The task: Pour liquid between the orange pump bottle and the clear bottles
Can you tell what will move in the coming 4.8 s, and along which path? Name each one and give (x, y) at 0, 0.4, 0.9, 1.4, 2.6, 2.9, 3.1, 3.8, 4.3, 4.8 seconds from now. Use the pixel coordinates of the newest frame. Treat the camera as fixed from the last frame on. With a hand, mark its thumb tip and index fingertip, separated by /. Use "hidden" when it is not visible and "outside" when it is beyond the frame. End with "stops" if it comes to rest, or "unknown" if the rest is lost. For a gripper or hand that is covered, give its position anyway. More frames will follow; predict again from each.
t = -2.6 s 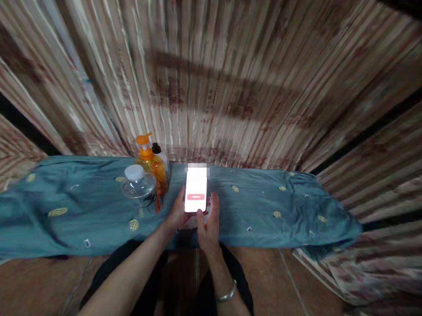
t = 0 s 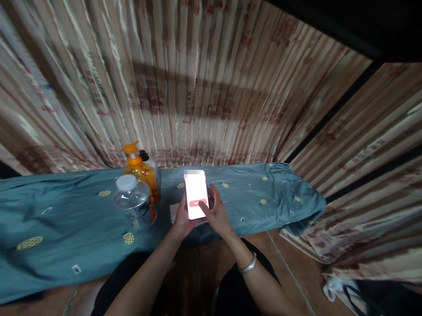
smartphone: (196, 195) (195, 196) (192, 199) (198, 201) (209, 202) (210, 200) (210, 201) (206, 200) (209, 200) (246, 203)
right hand: (199, 202)/(208, 184) (193, 219)/(209, 197) (189, 221)/(206, 200) (209, 215)/(209, 202) (214, 213)/(215, 202) (210, 217)/(222, 201) (215, 214)/(224, 201) (199, 222)/(218, 203) (203, 219)/(222, 199) (240, 217)/(256, 206)

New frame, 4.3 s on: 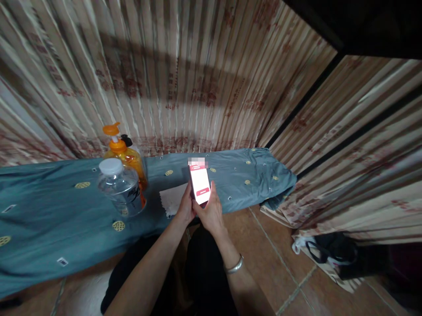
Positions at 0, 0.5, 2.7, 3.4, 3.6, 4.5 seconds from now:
smartphone: (200, 182) (233, 184) (259, 175) stops
left hand: (193, 179)/(203, 182) (210, 187)/(214, 188) (193, 199)/(192, 198) (126, 211)/(94, 196) (140, 200)/(102, 185) (142, 197)/(117, 190)
right hand: (194, 201)/(211, 181) (228, 197)/(241, 186) (225, 226)/(225, 222) (149, 201)/(142, 199) (116, 175)/(113, 162) (94, 171)/(90, 168)

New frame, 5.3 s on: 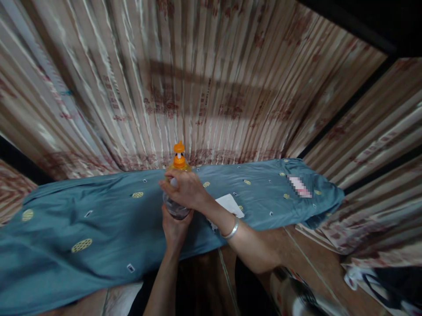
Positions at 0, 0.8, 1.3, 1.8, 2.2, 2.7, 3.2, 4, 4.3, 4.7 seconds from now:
white bottle cap: (174, 183) (175, 186) (179, 186) (177, 186) (178, 188) hidden hidden hidden (181, 187) (185, 187)
left hand: (192, 208)/(172, 200) (190, 211)/(172, 200) (187, 206)/(172, 200) (195, 212)/(175, 203) (193, 213)/(175, 202) (185, 204)/(176, 199) (183, 202)/(177, 200) (193, 212)/(174, 205) stops
right hand: (158, 184)/(162, 176) (163, 193)/(155, 182) (172, 192)/(171, 175) (169, 184)/(160, 179) (170, 190)/(159, 190) (169, 183)/(163, 180) (170, 181)/(167, 179) (168, 186)/(158, 186) (166, 192)/(157, 194) (175, 195)/(184, 183)

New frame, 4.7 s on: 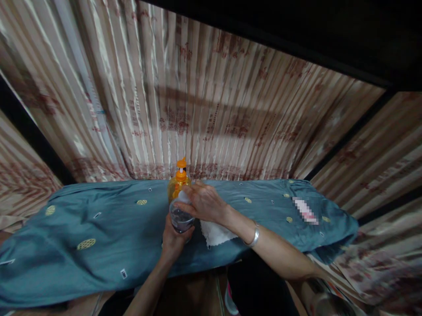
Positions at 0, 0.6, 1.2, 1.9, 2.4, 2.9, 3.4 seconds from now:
white bottle cap: (183, 197) (185, 197) (187, 196) (183, 195) (190, 191) (236, 211) (260, 222)
right hand: (175, 205)/(184, 194) (172, 201)/(183, 198) (173, 205)/(188, 194) (179, 205)/(185, 196) (189, 200)/(181, 195) (256, 222)/(256, 220) (222, 196)/(217, 198)

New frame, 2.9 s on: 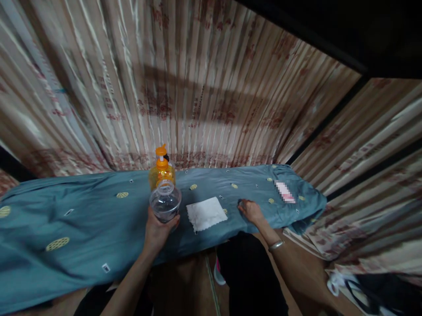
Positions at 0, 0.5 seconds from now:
white bottle cap: (219, 198) (244, 206)
right hand: (241, 207)/(241, 204) (208, 185)/(203, 187)

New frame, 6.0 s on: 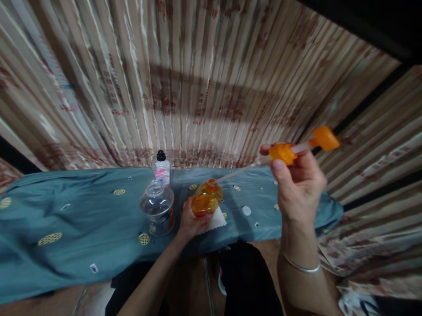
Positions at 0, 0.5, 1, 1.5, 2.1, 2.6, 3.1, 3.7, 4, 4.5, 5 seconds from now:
orange bottle: (206, 199) (207, 199) (206, 199) (205, 200) (205, 199) (203, 203) (208, 203) (204, 209) stops
orange pump head with tube: (293, 150) (341, 135) (365, 136) (262, 172) (234, 189) stops
left hand: (204, 205)/(198, 198) (205, 204)/(199, 197) (204, 204)/(198, 197) (204, 206)/(196, 197) (211, 217)/(195, 197) (209, 219)/(193, 197) (199, 237)/(186, 212) (139, 223)/(137, 230) (138, 213)/(140, 210) (141, 215)/(146, 213) (142, 224)/(156, 219)
right hand: (273, 161)/(277, 151) (309, 148)/(314, 139) (333, 146)/(332, 142) (253, 174)/(254, 165) (238, 188)/(230, 184) (204, 214)/(204, 185) (202, 213)/(209, 198) (211, 210)/(231, 182) (163, 235)/(182, 191) (144, 222)/(161, 196) (143, 229)/(163, 190)

